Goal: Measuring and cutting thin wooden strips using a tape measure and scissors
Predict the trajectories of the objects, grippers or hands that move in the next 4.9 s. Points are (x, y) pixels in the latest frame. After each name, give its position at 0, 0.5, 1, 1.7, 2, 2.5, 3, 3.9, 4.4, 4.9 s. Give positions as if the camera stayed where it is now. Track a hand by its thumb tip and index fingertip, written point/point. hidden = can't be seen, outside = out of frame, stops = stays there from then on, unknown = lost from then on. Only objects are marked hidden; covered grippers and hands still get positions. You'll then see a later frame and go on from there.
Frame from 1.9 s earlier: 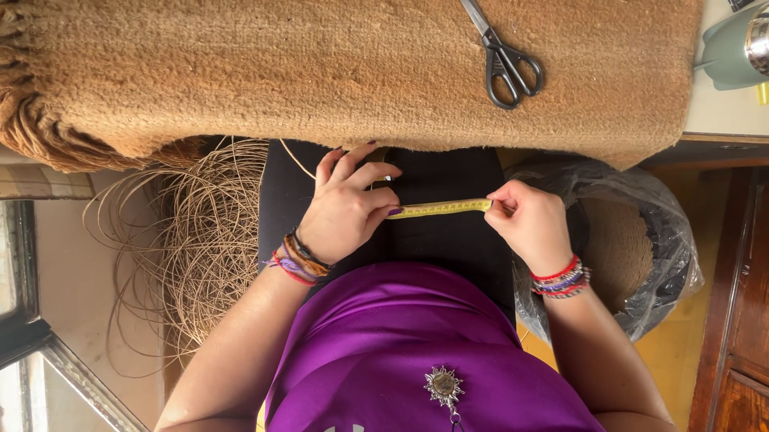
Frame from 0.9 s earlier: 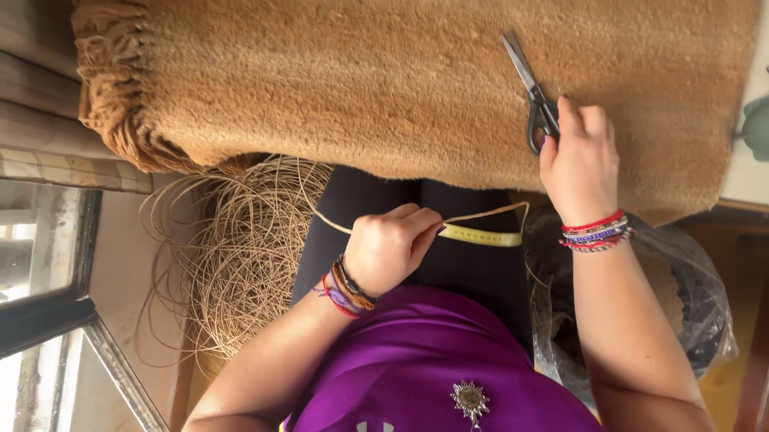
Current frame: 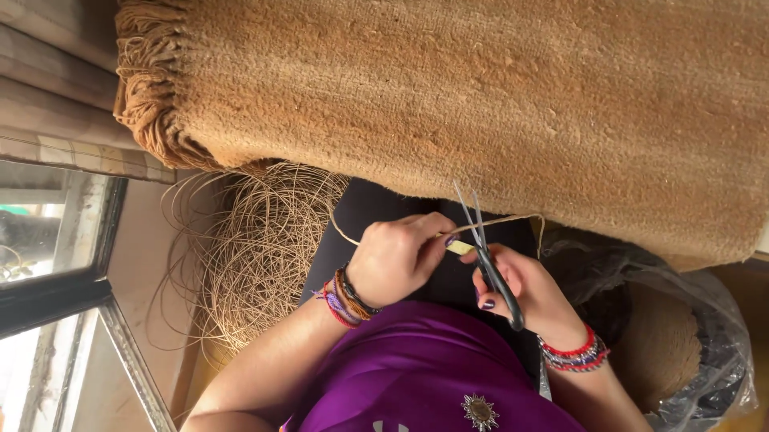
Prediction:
black-handled scissors: (485, 258) (470, 263) (467, 274) (534, 129) stops
bunch of long thin wooden strips: (459, 229) (453, 249) (453, 254) (457, 218) (482, 221) (489, 235) (436, 199) (507, 225) (400, 280) (476, 263)
left hand: (448, 238)/(453, 234) (450, 255)/(455, 263) (444, 269)/(437, 288) (452, 235)/(446, 257) (487, 232)/(489, 220) (494, 237)/(496, 231) (275, 147)/(277, 137) (326, 205)/(343, 196) (507, 290)/(498, 287) (435, 281)/(428, 208)
right hand: (470, 302)/(468, 261) (459, 297)/(462, 283) (458, 310)/(466, 309) (500, 213)/(482, 202) (523, 234)/(499, 225) (499, 251)/(481, 265) (606, 265)/(586, 264) (678, 275)/(658, 274) (538, 287)/(532, 284) (543, 275)/(534, 275)

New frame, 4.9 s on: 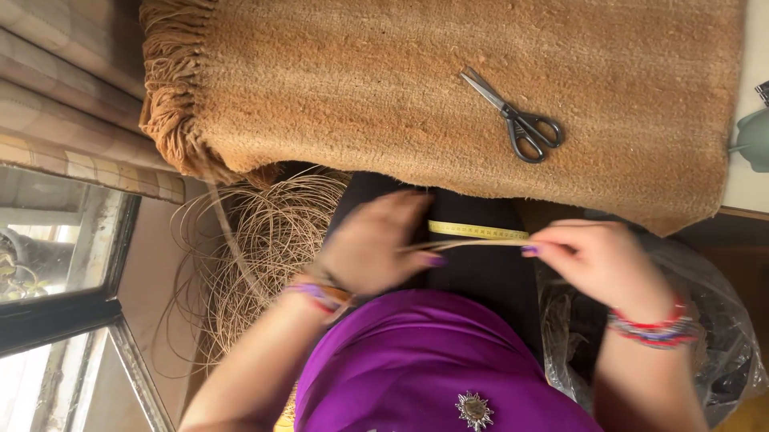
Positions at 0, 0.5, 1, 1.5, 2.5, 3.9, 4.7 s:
bunch of long thin wooden strips: (475, 244) (472, 218) (483, 232) (404, 252) (480, 225) (480, 241) (432, 222)
left hand: (438, 259)/(427, 196) (364, 206)/(365, 202) (439, 235)/(446, 233) (510, 266)/(505, 217) (410, 221)/(421, 217) (445, 247)/(440, 245) (333, 218)/(333, 210)
right hand: (536, 247)/(529, 249) (589, 246)/(582, 244) (544, 239)/(536, 236) (505, 244)/(519, 255) (553, 244)/(544, 245) (526, 251)/(522, 255) (547, 254)/(539, 260)

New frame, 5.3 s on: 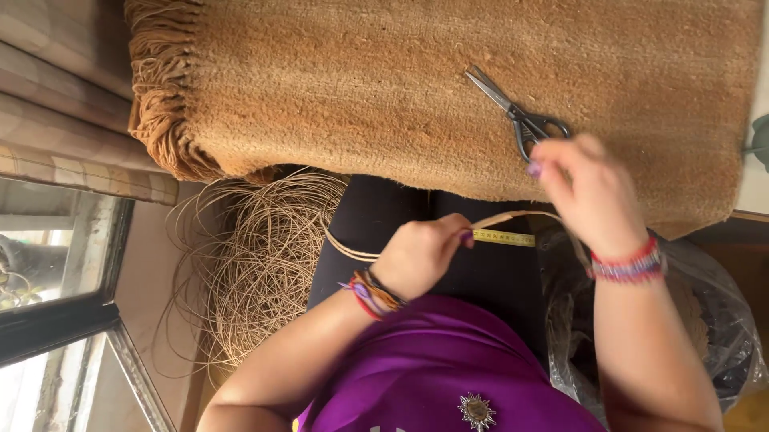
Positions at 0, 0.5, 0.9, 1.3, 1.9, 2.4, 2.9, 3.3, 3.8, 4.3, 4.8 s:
black-handled scissors: (518, 115) (530, 171) (498, 250) (491, 254) (511, 149) (513, 138) stops
bunch of long thin wooden strips: (481, 224) (424, 204) (452, 225) (457, 251) (454, 227) (448, 174) (465, 178) (423, 176) (472, 233) (483, 208) (377, 284)
left hand: (460, 234)/(468, 243) (400, 218)/(407, 219) (433, 237)/(436, 235) (440, 260)/(444, 272) (439, 242)/(448, 260) (442, 194)/(458, 197) (463, 191)/(477, 185) (359, 136)/(380, 134) (469, 263)/(449, 264) (349, 214)/(368, 198) (520, 262)/(508, 219)
right hand: (546, 164)/(537, 156) (535, 212)/(532, 182) (495, 304)/(476, 263) (483, 295)/(477, 280) (525, 185)/(538, 136) (478, 220)/(467, 220) (461, 211)/(449, 219) (484, 226)/(475, 243) (532, 251)/(537, 259) (605, 238)/(600, 250) (520, 257)/(532, 262)

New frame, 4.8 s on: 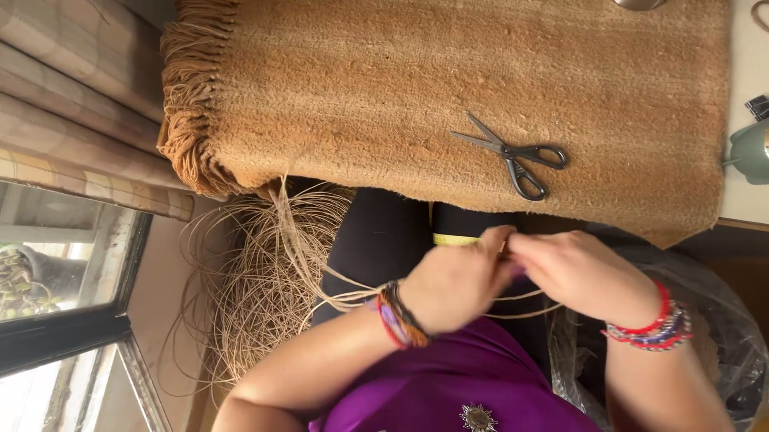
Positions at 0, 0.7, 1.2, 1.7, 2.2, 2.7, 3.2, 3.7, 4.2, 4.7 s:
bunch of long thin wooden strips: (384, 292) (497, 257) (473, 219) (497, 239) (490, 240) (469, 219) (479, 221) (496, 243) (452, 219) (444, 223)
left hand: (520, 267)/(507, 228) (476, 258)/(470, 211) (334, 210)/(337, 205) (448, 249)/(471, 234) (495, 276)/(494, 208) (369, 214)/(367, 211) (384, 224)/(400, 211) (480, 253)/(486, 244) (347, 211)/(355, 201) (333, 232)/(343, 219)
right hand: (521, 265)/(532, 270) (539, 264)/(549, 263) (613, 251)/(611, 261) (553, 250)/(551, 252) (521, 248)/(524, 248) (573, 241)/(571, 244) (563, 241)/(558, 244) (510, 249)/(517, 254) (555, 249)/(559, 256) (554, 257)/(561, 264)

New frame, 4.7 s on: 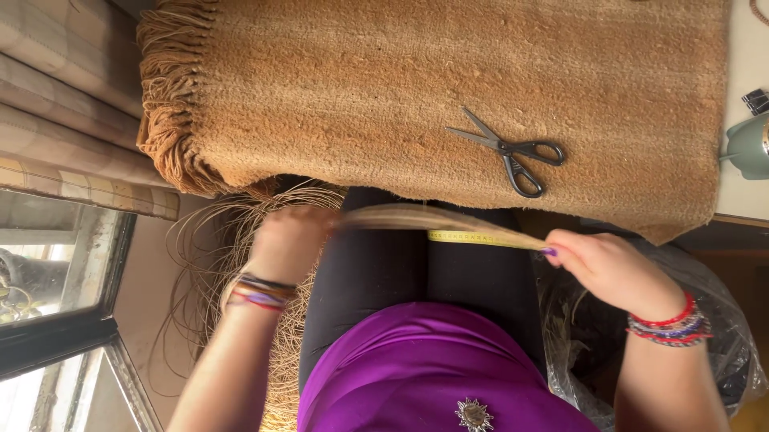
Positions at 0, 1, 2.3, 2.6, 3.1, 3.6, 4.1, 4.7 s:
black-handled scissors: (506, 149) (536, 175) (525, 153) (523, 137) stops
bunch of long thin wooden strips: (439, 220) (429, 207) (455, 227) (448, 213) (445, 183) (471, 194) (488, 214) (488, 222)
left hand: (324, 230)/(334, 217) (416, 219)/(419, 242) (445, 239)/(448, 259) (442, 224)/(446, 247) (444, 193)/(464, 190) (465, 206)/(480, 220) (486, 230)/(501, 246) (487, 236)/(498, 261)
right hand: (551, 254)/(557, 261) (546, 218)/(547, 184) (539, 190)/(543, 155) (479, 223)/(476, 208) (451, 227)/(446, 239) (494, 205)/(500, 162) (484, 208)/(481, 178) (492, 213)/(481, 197)

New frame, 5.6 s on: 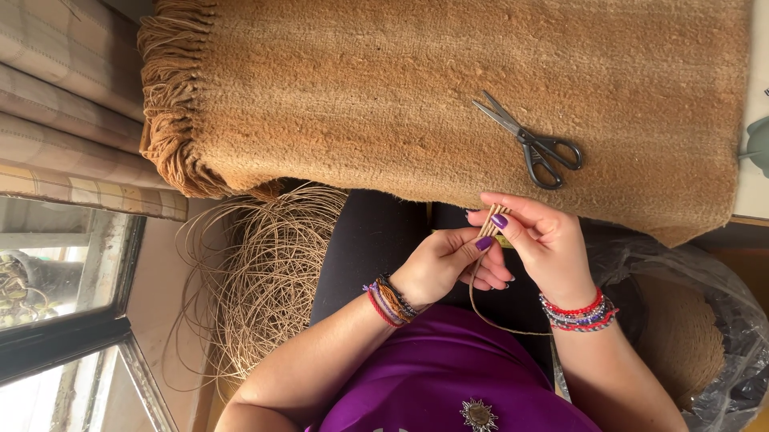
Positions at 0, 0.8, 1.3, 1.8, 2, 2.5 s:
bunch of long thin wooden strips: (490, 224) (424, 206) (396, 253) (475, 213) (476, 208) (493, 216)
left hand: (490, 238)/(503, 262) (293, 129)/(308, 131) (505, 279)/(513, 216) (327, 214)/(354, 190) (330, 217)/(341, 207) (389, 222)/(414, 200)
right hand: (493, 219)/(479, 198) (516, 249)/(512, 253) (510, 262)/(521, 275) (607, 247)/(598, 229) (607, 252)/(601, 238) (587, 239)/(601, 253)

